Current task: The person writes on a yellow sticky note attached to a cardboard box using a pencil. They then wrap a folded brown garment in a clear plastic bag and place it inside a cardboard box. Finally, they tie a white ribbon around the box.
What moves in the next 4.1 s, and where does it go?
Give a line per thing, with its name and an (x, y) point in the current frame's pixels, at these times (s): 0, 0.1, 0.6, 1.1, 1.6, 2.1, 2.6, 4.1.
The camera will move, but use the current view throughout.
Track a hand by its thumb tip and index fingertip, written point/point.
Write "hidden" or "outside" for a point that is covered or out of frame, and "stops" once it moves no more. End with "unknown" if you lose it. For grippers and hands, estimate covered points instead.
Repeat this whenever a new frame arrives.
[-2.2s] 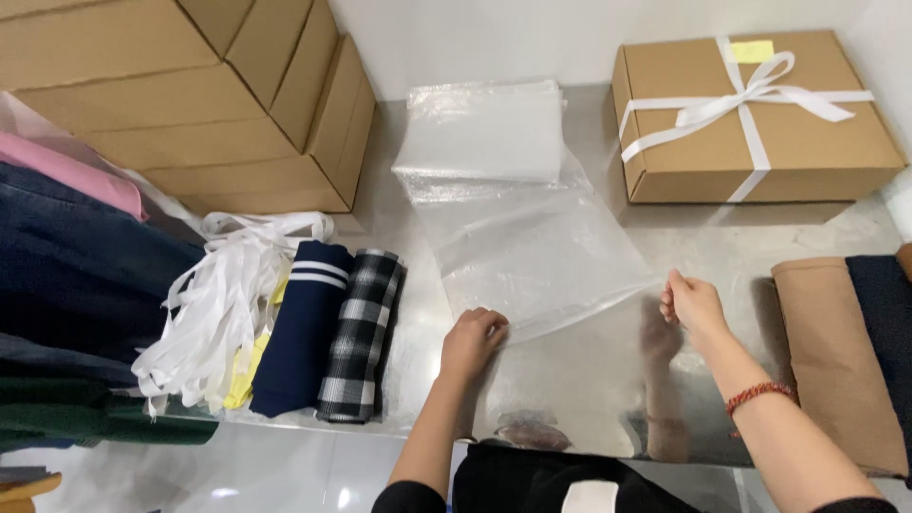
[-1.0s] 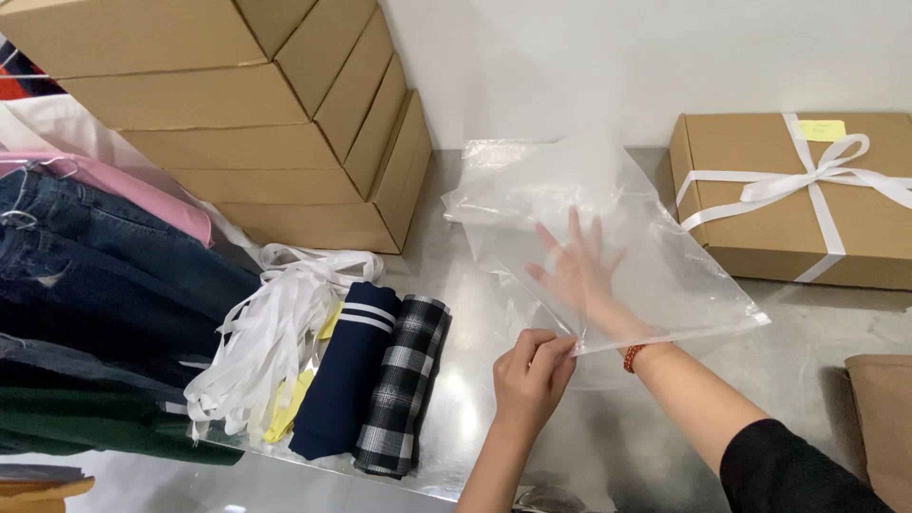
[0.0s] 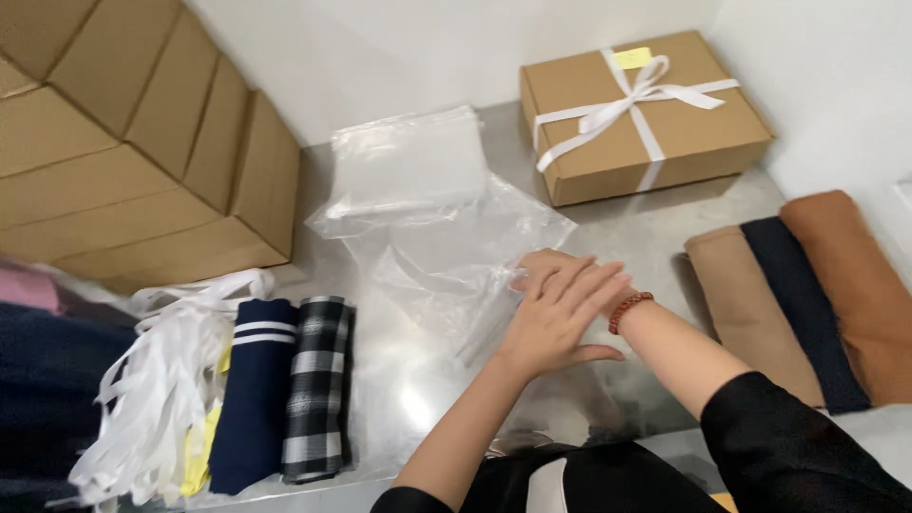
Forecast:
rolled rust-brown garment: (855, 285) (855, 285) (855, 285) (855, 285) (855, 285) outside (702, 324) (590, 356)
left hand: (627, 355)/(629, 276) (655, 361)/(689, 302) (663, 372)/(698, 301) (641, 356)/(680, 293) (610, 329)/(626, 293) (586, 331)/(587, 317) (636, 263)/(609, 252) (556, 289)/(547, 298)
right hand: (511, 293)/(522, 285) (517, 282)/(527, 275) (552, 271)/(560, 278) (551, 281)/(554, 281) (772, 269)/(776, 253) (821, 304)/(874, 285) (654, 287)/(654, 274) (600, 319)/(569, 334)

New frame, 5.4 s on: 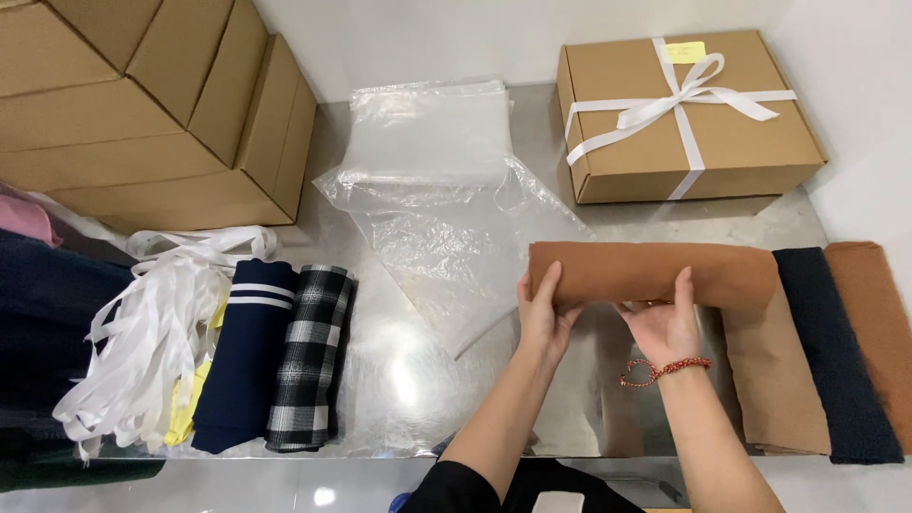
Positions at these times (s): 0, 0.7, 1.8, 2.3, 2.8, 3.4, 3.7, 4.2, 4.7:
clear plastic bag: (456, 249) (457, 242) (424, 263) (448, 249) (437, 252) (431, 263) (403, 253) (350, 205) (359, 195)
rolled rust-brown garment: (651, 275) (650, 314) (509, 295) (504, 274) (486, 250) (458, 270) (442, 250) (399, 192) (384, 179)
left hand: (559, 259)/(536, 264) (490, 306)/(497, 300) (456, 357)/(489, 321) (427, 322)/(416, 316) (451, 352)/(442, 335) (468, 367)/(468, 325) (463, 315)/(466, 304) (454, 289)/(462, 269) (473, 298)/(458, 266)
right hand: (699, 262)/(664, 260) (655, 298)/(687, 296) (518, 273)/(514, 283) (513, 248)/(499, 267) (474, 236)/(464, 251) (451, 281)/(461, 294) (435, 252)/(446, 267) (400, 195)/(402, 199) (390, 194)/(398, 194)

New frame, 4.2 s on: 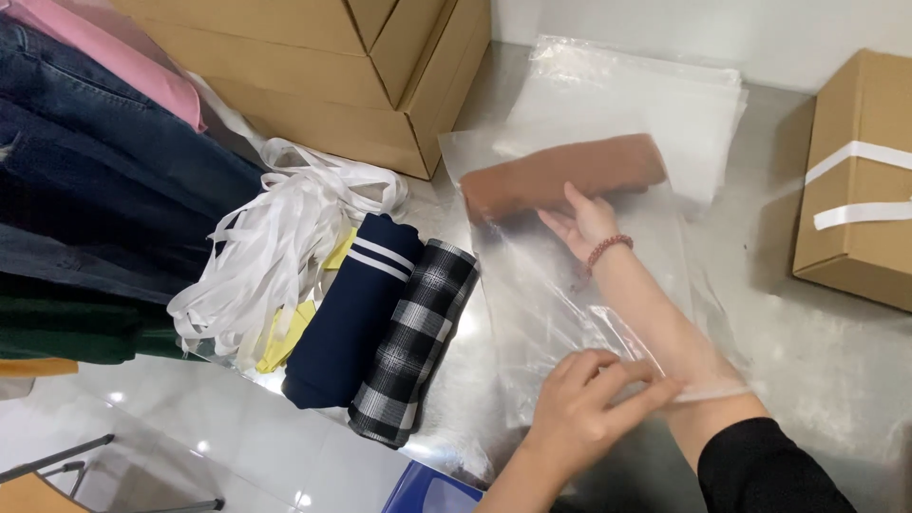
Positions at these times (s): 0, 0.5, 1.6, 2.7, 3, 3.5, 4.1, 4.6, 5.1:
clear plastic bag: (591, 278) (596, 267) (588, 301) (592, 308) (598, 309) (582, 309) (597, 329) (585, 321) (603, 353)
rolled rust-brown garment: (563, 177) (548, 153) (548, 163) (563, 195) stops
left hand: (648, 390)/(678, 376) (670, 411)/(665, 361) (483, 322)/(480, 324) (553, 283)/(533, 244) (549, 286)/(534, 248) (536, 292)/(515, 258) (524, 336)/(495, 298) (681, 424)/(685, 405) (472, 413)/(482, 405)
right hand: (569, 187)/(565, 187) (557, 181)/(558, 177) (750, 351)/(746, 348) (581, 275)/(574, 241) (549, 290)/(535, 259) (606, 276)/(614, 244) (719, 354)/(723, 319) (763, 456)/(762, 457) (548, 495)/(549, 459)

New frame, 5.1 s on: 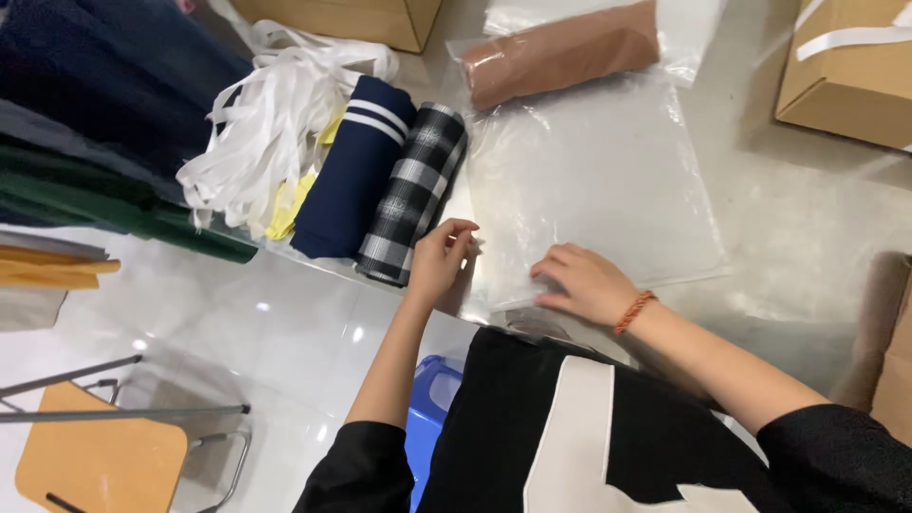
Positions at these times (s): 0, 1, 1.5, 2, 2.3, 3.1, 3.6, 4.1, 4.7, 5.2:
clear plastic bag: (584, 171) (584, 153) (590, 145) (576, 138) (574, 176) (584, 180) (587, 38) outside (663, 187) (633, 217)
rolled rust-brown garment: (561, 56) (561, 56) (561, 56) (561, 56) (561, 56) (561, 56) (575, 26) (636, 26) (668, 139) (647, 167)
left hand: (468, 237)/(477, 230) (504, 219)/(502, 226) (506, 185)/(516, 195) (442, 179)/(454, 190) (455, 179)/(468, 183) (486, 156)/(493, 166) (451, 20)/(464, 40) outside (538, 171)/(544, 189) (505, 247)/(492, 240)
right hand: (536, 301)/(538, 275) (515, 220)/(518, 219) (526, 197)/(531, 205) (731, 215)/(736, 217) (764, 178)/(756, 192) (685, 130)/(694, 136) outside outside (794, 269)/(779, 269) (730, 310)/(740, 299)

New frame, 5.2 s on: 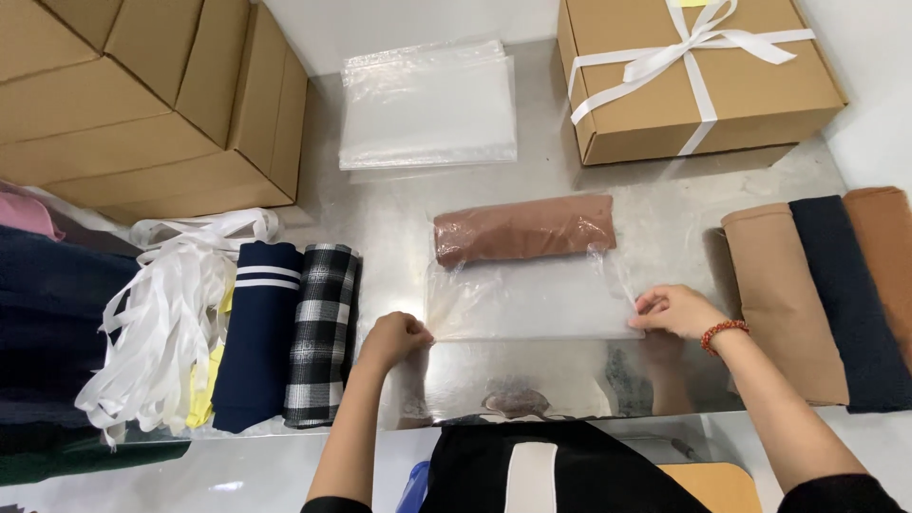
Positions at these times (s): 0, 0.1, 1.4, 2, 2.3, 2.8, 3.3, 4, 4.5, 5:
clear plastic bag: (530, 274) (532, 273) (539, 301) (538, 301) (538, 299) (540, 302) (543, 294) (591, 247) (602, 247) (572, 278)
rolled rust-brown garment: (523, 231) (523, 231) (536, 265) (538, 270) (538, 272) (537, 275) (543, 264) (586, 220) (604, 227) (555, 247)
left hand: (431, 339)/(419, 337) (435, 307)/(411, 305) (449, 249)/(445, 263) (459, 245)/(454, 258) (453, 243)/(451, 250) (435, 246)/(439, 248) (467, 241)/(451, 251) (567, 264)/(558, 216) (495, 236)/(477, 196) (237, 236)/(231, 216)
right hand: (634, 324)/(639, 311) (630, 274)/(640, 261) (602, 245)/(610, 242) (623, 240)/(618, 245) (625, 238)/(626, 239) (638, 233)/(638, 237) (612, 251)/(645, 233) (566, 215)/(575, 188) (552, 231)/(557, 187) (333, 158)/(313, 107)

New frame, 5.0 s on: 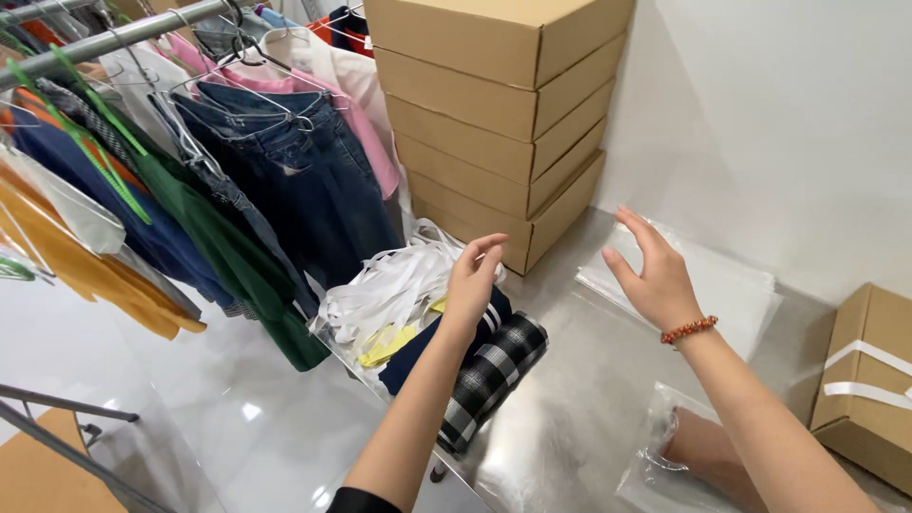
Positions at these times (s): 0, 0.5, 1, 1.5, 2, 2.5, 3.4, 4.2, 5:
plain cardboard box: (499, 31) (499, 31) (487, 37) (484, 28) (642, 43) (703, 271) (653, 308) (656, 318) (679, 285)
left hand: (499, 251)/(504, 237) (412, 187)/(417, 173) (383, 161)/(391, 151) (385, 152)/(400, 144) (434, 154)/(451, 146) (524, 231)/(544, 246) (546, 303)/(520, 319) (565, 307)/(582, 315) (620, 356)/(617, 356)
right hand: (604, 252)/(615, 214) (505, 143)/(518, 101) (495, 96)/(494, 48) (516, 84)/outside (708, 115)/(757, 24) (785, 416)/(866, 370) (729, 430)/(768, 382) (836, 380)/(818, 352) (809, 203)/(848, 160)

